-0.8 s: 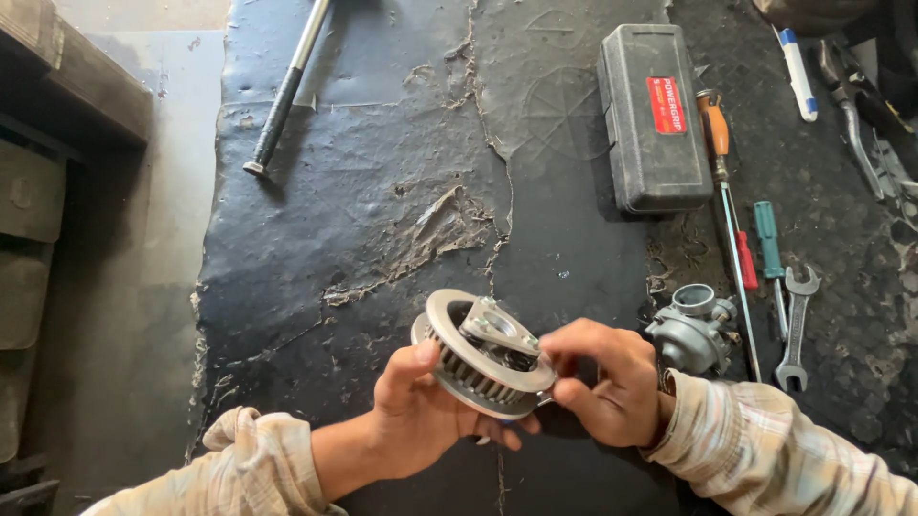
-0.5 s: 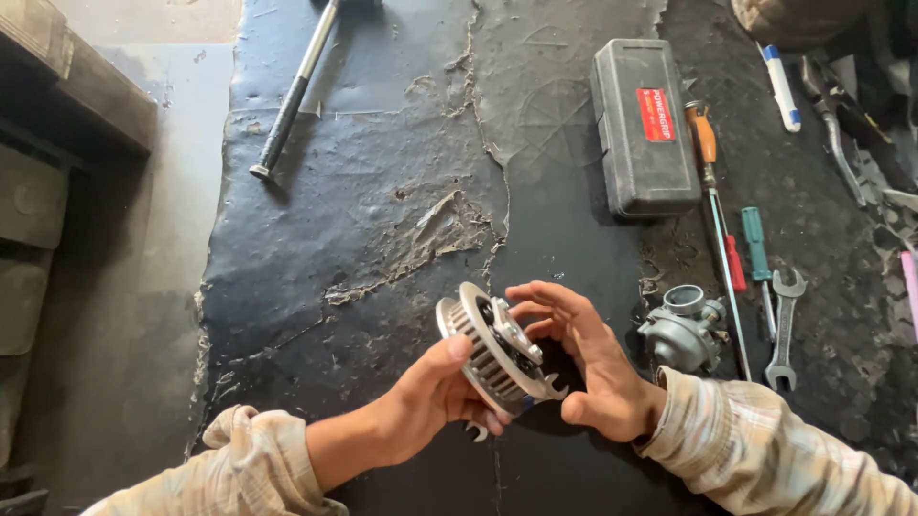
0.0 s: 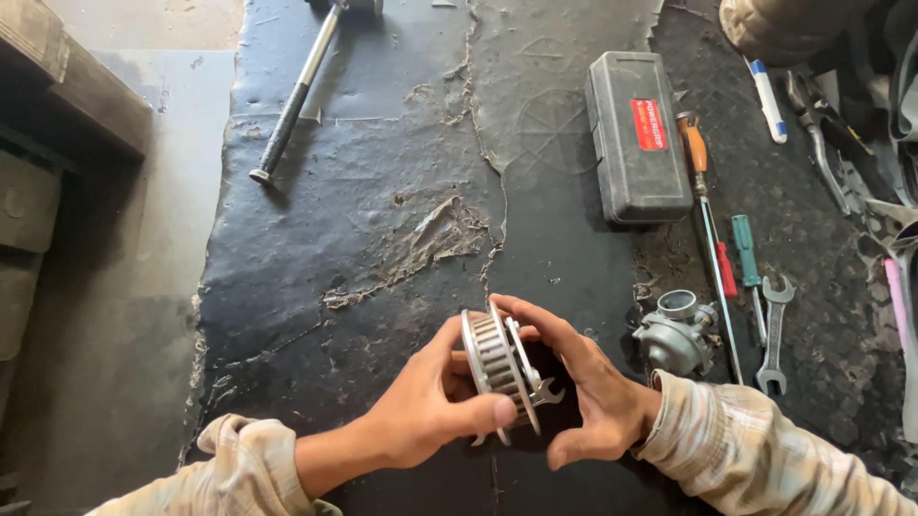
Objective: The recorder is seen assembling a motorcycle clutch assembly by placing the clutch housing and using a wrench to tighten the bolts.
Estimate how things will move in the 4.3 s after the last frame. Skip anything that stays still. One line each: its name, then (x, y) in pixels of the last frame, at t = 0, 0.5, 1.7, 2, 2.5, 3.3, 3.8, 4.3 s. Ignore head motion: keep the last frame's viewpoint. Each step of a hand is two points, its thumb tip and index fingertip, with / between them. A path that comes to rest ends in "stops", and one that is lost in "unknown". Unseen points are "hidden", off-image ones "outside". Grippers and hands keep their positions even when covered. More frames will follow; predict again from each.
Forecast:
left hand: (504, 404)/(513, 322) (508, 458)/(488, 303) (486, 402)/(510, 333) (489, 432)/(491, 289) (483, 420)/(499, 313) (483, 421)/(502, 314) (492, 403)/(512, 336) (501, 399)/(501, 338)
right hand: (558, 471)/(502, 299) (550, 464)/(519, 293) (526, 454)/(519, 294) (511, 451)/(523, 313) (503, 452)/(523, 331) (523, 471)/(520, 310) (523, 468)/(517, 294) (540, 458)/(529, 298)

